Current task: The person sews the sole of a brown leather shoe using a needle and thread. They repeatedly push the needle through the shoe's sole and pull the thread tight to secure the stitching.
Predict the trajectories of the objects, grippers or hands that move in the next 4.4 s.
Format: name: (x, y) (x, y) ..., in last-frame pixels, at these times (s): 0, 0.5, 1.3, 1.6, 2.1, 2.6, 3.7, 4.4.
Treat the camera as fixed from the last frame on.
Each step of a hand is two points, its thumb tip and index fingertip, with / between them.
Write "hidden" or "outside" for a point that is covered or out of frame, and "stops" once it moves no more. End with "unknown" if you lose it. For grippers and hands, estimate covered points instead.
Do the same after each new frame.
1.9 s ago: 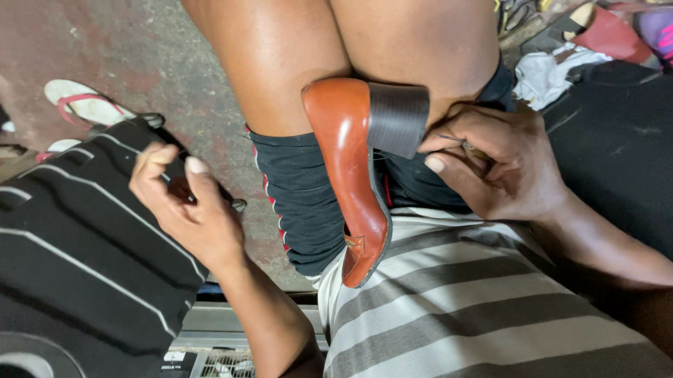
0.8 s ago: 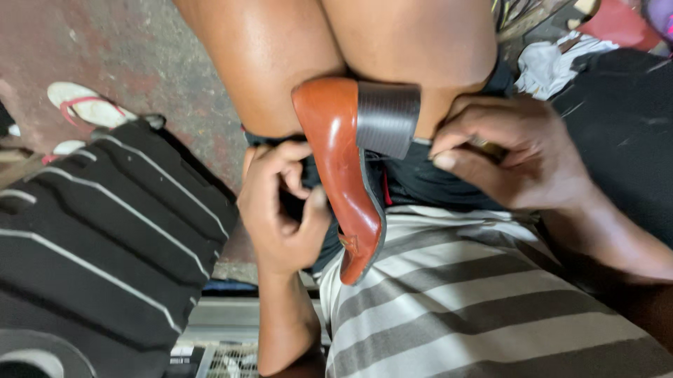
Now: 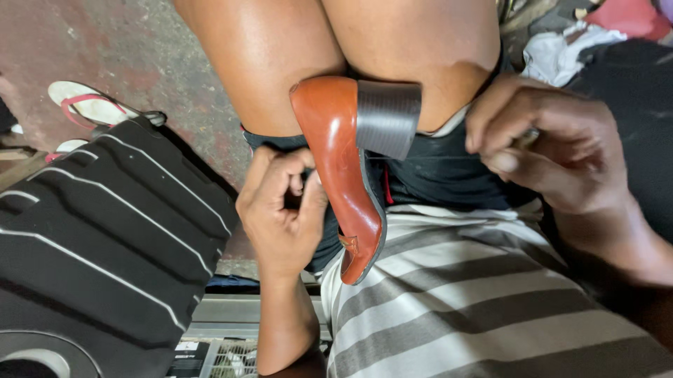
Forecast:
brown leather heeled shoe: (344, 163) (344, 163) (342, 162) (330, 191) (344, 215) (359, 208) (362, 199) (359, 186)
wooden-handled stitching awl: (526, 138) (523, 119) (490, 117) (533, 83) (575, 65) (433, 159) (465, 154) (473, 154)
black sewing thread: (431, 156) (309, 178) (444, 89) stops
left hand: (320, 170)/(310, 160) (336, 162)/(286, 195) (370, 191)/(339, 162) (325, 206)/(316, 151) (314, 187)/(338, 141) (342, 187)/(349, 163) (357, 190)/(359, 175) (373, 184)/(360, 167)
right hand: (490, 155)/(488, 156) (510, 153)/(506, 163) (471, 118)/(462, 134) (545, 79)/(520, 92) (585, 86)/(564, 65) (447, 168)/(436, 147) (447, 166)/(459, 146) (446, 158)/(455, 141)

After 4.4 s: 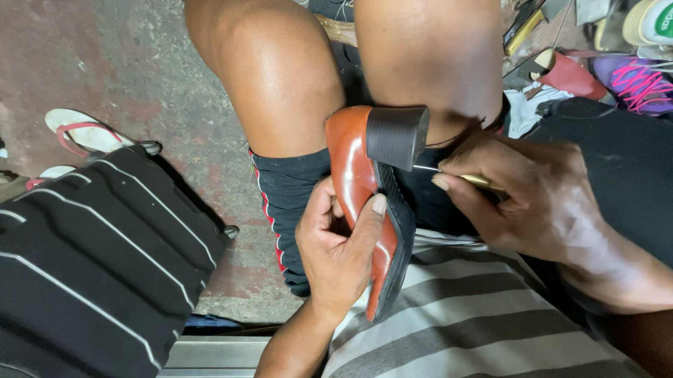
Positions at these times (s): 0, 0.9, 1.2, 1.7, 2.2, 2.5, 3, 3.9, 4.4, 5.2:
brown leather heeled shoe: (370, 197) (369, 200) (372, 208) (373, 207) (375, 209) (375, 208) (374, 206) (366, 192) (368, 187) (361, 186)
wooden-handled stitching awl: (467, 176) (445, 174) (453, 184) (484, 207) (458, 192) (463, 194) (466, 195) (440, 181) (467, 180) (442, 179)
left hand: (378, 201)/(367, 185) (371, 203)/(360, 186) (357, 199)/(357, 181) (352, 191)/(361, 171) (354, 187)/(363, 168) (357, 189)/(364, 168) (360, 194)/(361, 180) (372, 198)/(360, 188) (368, 196)/(355, 184) (361, 191)/(344, 190)
right hand: (443, 180)/(452, 164) (439, 185)/(428, 162) (438, 187)/(426, 167) (454, 212)/(473, 194) (430, 198)/(449, 181) (436, 195)/(454, 182) (435, 199)/(456, 180) (439, 189)/(447, 175) (455, 195)/(445, 181) (430, 192)/(439, 189)

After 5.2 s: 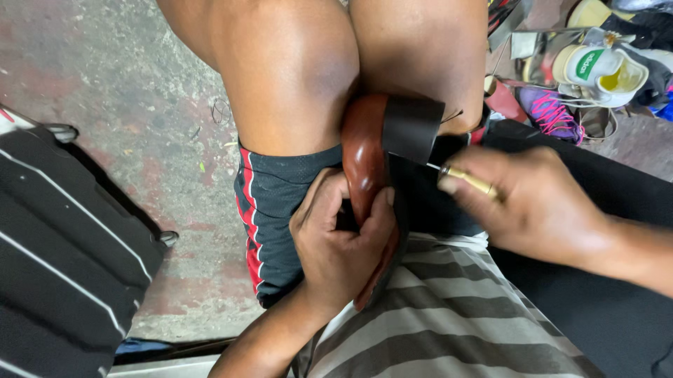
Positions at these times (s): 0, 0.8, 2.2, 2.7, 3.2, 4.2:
wooden-handled stitching awl: (461, 175) (436, 173) (431, 171) (429, 169) (429, 170) (434, 168)
right hand: (448, 189)/(455, 186) (436, 183)/(457, 172) (434, 181)/(451, 168) (429, 180)/(447, 167) (429, 180)/(448, 165) (425, 176)/(452, 171)

